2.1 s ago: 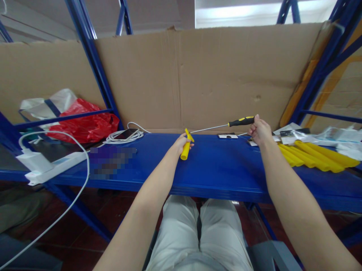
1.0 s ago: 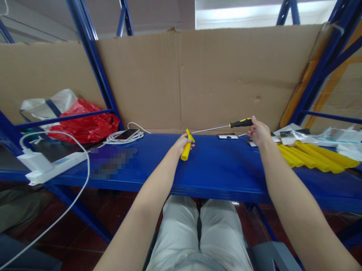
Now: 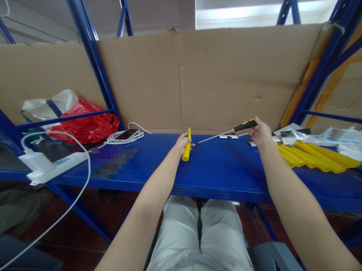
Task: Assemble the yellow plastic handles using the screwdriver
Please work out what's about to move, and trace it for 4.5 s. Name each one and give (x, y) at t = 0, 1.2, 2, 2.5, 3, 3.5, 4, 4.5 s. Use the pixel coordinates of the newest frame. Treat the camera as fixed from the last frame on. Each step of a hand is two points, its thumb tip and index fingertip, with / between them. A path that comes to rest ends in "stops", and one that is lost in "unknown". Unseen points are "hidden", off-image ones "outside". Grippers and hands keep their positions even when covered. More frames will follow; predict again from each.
black and yellow screwdriver: (235, 129) (233, 146) (233, 147) (234, 147) (229, 147) stops
black and white packaging card: (228, 137) (228, 137) (228, 137) (228, 137) (228, 137) (222, 137) (230, 139) (206, 129)
left hand: (191, 141)/(188, 132) (194, 145)/(191, 138) stops
right hand: (253, 114)/(259, 124) (245, 142)/(245, 146) (233, 148)/(228, 147) (236, 148)/(230, 147) (229, 141)/(227, 140) (219, 138)/(223, 135) (216, 141)/(219, 137) (204, 132)/(205, 131)

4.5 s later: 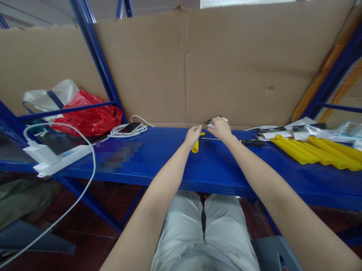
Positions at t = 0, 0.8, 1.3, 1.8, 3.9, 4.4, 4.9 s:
yellow T-shaped plastic handle: (196, 145) (196, 145) (196, 145) (196, 143) hidden hidden (209, 140)
black and white packaging card: (214, 122) (203, 123) (206, 123) (209, 121) (205, 123) (199, 125) (199, 125)
left hand: (201, 126)/(203, 129) (200, 126)/(194, 125) (196, 127)/(192, 123) (198, 136)/(191, 132) unknown
right hand: (210, 126)/(211, 124) (206, 126)/(206, 125) (213, 123)/(212, 122) (215, 122)/(218, 124) (213, 119)/(219, 122) (207, 124)/(213, 126) (207, 125)/(213, 127)

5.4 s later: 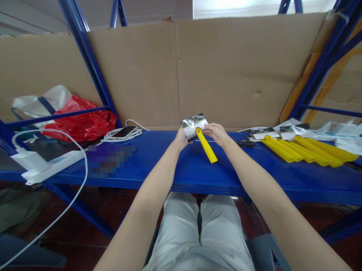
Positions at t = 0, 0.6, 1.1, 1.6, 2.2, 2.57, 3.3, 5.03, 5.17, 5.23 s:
yellow T-shaped plastic handle: (205, 145) (215, 145) (210, 147) (204, 147) (195, 148) (194, 147) (206, 148) (297, 143) hidden hidden
black and white packaging card: (194, 126) (199, 129) (199, 130) (202, 128) (199, 129) (199, 129) (195, 127) (274, 130) stops
left hand: (187, 122)/(196, 126) (193, 128)/(196, 129) (186, 123)/(190, 125) (198, 130)/(198, 129) (199, 129)/(201, 128) (198, 127)/(200, 127) (196, 126)/(198, 128) (203, 147)/(198, 135) stops
right hand: (203, 125)/(208, 126) (206, 127)/(211, 125) (206, 131)/(207, 128) (207, 131)/(208, 127) (204, 131)/(205, 128) (204, 131)/(204, 128) (198, 139)/(195, 133) (275, 137)/(277, 135) unknown

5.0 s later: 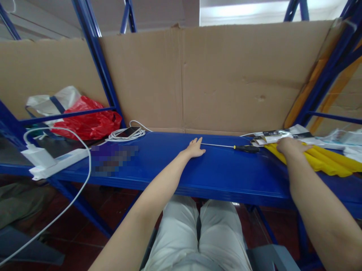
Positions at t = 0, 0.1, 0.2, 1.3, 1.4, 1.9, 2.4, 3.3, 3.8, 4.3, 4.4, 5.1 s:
black and yellow screwdriver: (236, 148) (236, 148) (236, 148) (236, 148) (236, 148) (236, 148) (236, 148) (257, 150) (260, 153) stops
yellow T-shaped plastic handle: (303, 151) hidden hidden hidden hidden hidden (302, 157) (302, 157) (302, 157) (296, 152) (295, 151) (288, 146)
left hand: (205, 151)/(201, 138) (205, 151)/(201, 138) (205, 151)/(201, 138) (153, 144)/(147, 138) (154, 143)/(149, 136) (178, 131)/(176, 125) (181, 138)/(183, 133) (182, 139)/(183, 134) stops

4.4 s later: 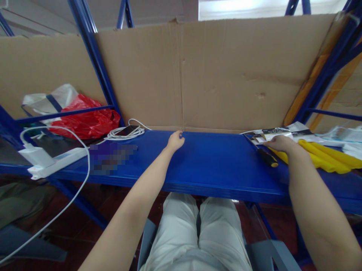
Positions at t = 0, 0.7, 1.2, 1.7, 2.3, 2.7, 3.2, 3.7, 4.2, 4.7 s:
yellow T-shaped plastic handle: (293, 148) (287, 143) (263, 126) (218, 135) (217, 141) (209, 137) (191, 141) (194, 146) (195, 147) (197, 148)
black and white packaging card: (277, 134) (277, 134) (253, 116) (211, 127) (204, 132) (204, 132) (214, 137) (232, 137) (235, 138) (232, 134)
left hand: (182, 138)/(182, 133) (182, 138)/(184, 133) (200, 137)/(196, 127) (208, 130)/(212, 130) (201, 128)/(204, 128) (189, 124)/(198, 125) (184, 129)/(187, 128) (194, 136)/(186, 131) (196, 137)/(188, 131) (198, 138)/(189, 131)
right hand: (264, 141)/(271, 139) (282, 142)/(289, 139) (256, 125)/(260, 120) (216, 133)/(218, 124) (215, 134)/(215, 133) (214, 131)/(217, 134) (221, 128)/(225, 132) (238, 136)/(240, 132) (229, 141)/(230, 138) (225, 138)/(226, 136)

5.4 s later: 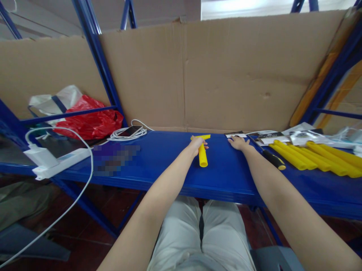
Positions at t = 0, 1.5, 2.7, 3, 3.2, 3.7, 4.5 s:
black and yellow screwdriver: (264, 152) (266, 151) (273, 140) (262, 138) stops
right hand: (228, 138)/(229, 136) (260, 146)/(267, 151) (264, 141)/(271, 143) (257, 141)/(255, 138) stops

